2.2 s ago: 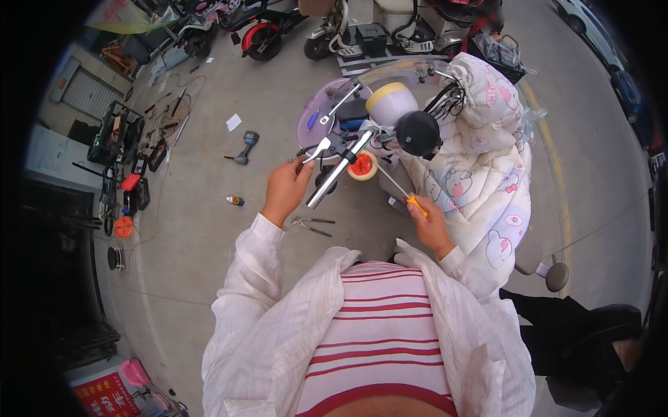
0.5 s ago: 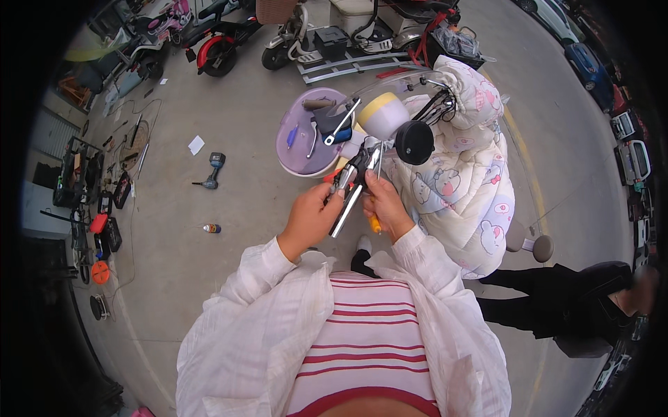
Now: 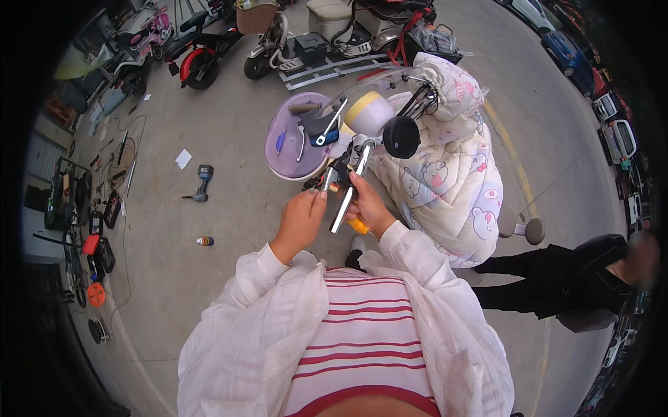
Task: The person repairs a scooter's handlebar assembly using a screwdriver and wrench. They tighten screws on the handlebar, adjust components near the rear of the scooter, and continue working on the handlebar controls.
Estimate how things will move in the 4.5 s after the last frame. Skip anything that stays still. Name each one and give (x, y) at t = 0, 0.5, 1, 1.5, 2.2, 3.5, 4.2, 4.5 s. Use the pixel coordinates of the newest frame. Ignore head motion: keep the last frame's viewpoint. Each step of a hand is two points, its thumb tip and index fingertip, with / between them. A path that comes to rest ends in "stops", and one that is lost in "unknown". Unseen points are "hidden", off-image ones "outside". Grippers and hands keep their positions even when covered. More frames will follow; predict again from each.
orange T-handle screwdriver: (356, 223) (355, 255) (345, 244) (329, 245) (352, 250) (415, 216) (363, 269) (331, 279)
silver and black brake lever assembly: (336, 175) (318, 212) (312, 225) (311, 241) (349, 240) (323, 231) stops
left hand: (320, 190)/(316, 208) (308, 229)/(311, 247) (303, 245)/(305, 260) (295, 256)/(300, 266) (344, 230)/(344, 230) (316, 226)/(316, 218) (322, 253)/(322, 245) (244, 290)/(248, 286)
right hand: (352, 172)/(341, 188) (330, 208)/(335, 228) (324, 226)/(329, 246) (316, 247)/(320, 259) (350, 258)/(357, 247) (416, 208)/(411, 204) (357, 267)/(357, 270) (324, 277)/(324, 278)

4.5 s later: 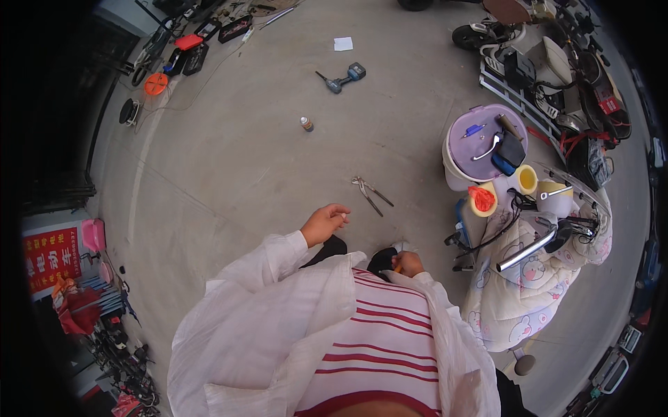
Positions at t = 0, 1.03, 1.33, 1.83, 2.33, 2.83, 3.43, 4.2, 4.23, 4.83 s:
left hand: (342, 216)/(347, 214) (141, 137)/(144, 135) (132, 94)/(134, 93) (152, 22)/(154, 21) (161, 6)/(163, 6) outside outside outside outside outside
right hand: (396, 256)/(394, 257) (257, 65)/(260, 69) (220, 37)/(222, 41) (245, 30)/(249, 34) outside outside outside outside outside outside

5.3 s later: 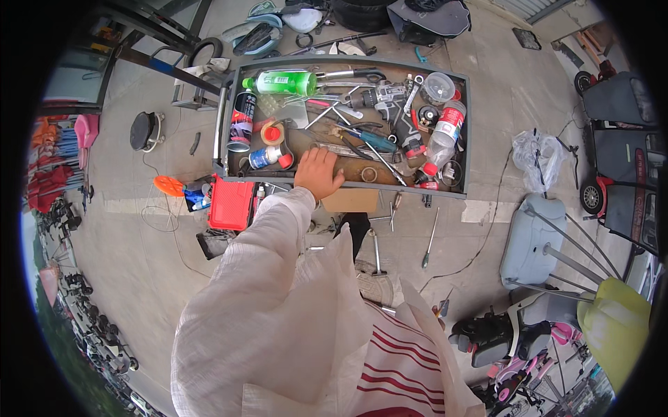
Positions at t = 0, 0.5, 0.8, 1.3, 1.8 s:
scissors with orange and yellow handles: hidden hidden (510, 223) (423, 161) (289, 292)
black tape roll: (368, 174) (367, 180) (318, 205) (356, 396) (365, 396)
left hand: (340, 171)/(334, 159) (362, 177)/(357, 176) (316, 203)/(306, 199) (356, 395)/(356, 392) (364, 396)/(366, 391)
right hand: (421, 300)/(424, 301) (464, 265)/(466, 272) (501, 217)/(502, 230) (411, 168)/(417, 171) (293, 300)/(298, 294)

